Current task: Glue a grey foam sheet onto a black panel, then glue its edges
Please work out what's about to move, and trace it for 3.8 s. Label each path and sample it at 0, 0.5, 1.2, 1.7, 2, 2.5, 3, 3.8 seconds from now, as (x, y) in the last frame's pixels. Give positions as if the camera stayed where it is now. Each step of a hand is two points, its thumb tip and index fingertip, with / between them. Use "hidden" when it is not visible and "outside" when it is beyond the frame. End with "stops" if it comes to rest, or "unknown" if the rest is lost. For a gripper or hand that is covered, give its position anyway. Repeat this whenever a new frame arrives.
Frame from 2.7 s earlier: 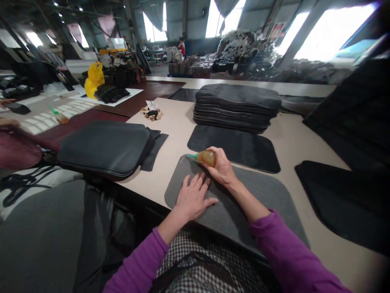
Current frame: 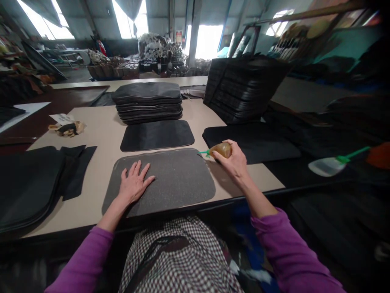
amber glue bottle with green nozzle: (222, 151) (231, 158) (129, 188) (128, 196) (144, 197) (187, 191) (231, 189) (251, 195)
left hand: (153, 177)/(149, 165) (147, 173)/(146, 163) (115, 190)/(122, 189) (119, 193)/(123, 187) (119, 193)/(122, 187) (118, 192)/(120, 187) stops
right hand: (214, 153)/(223, 143) (228, 157)/(233, 151) (119, 195)/(131, 180) (119, 204)/(127, 187) (138, 206)/(140, 187) (182, 199)/(183, 181) (224, 193)/(225, 177) (248, 196)/(250, 183)

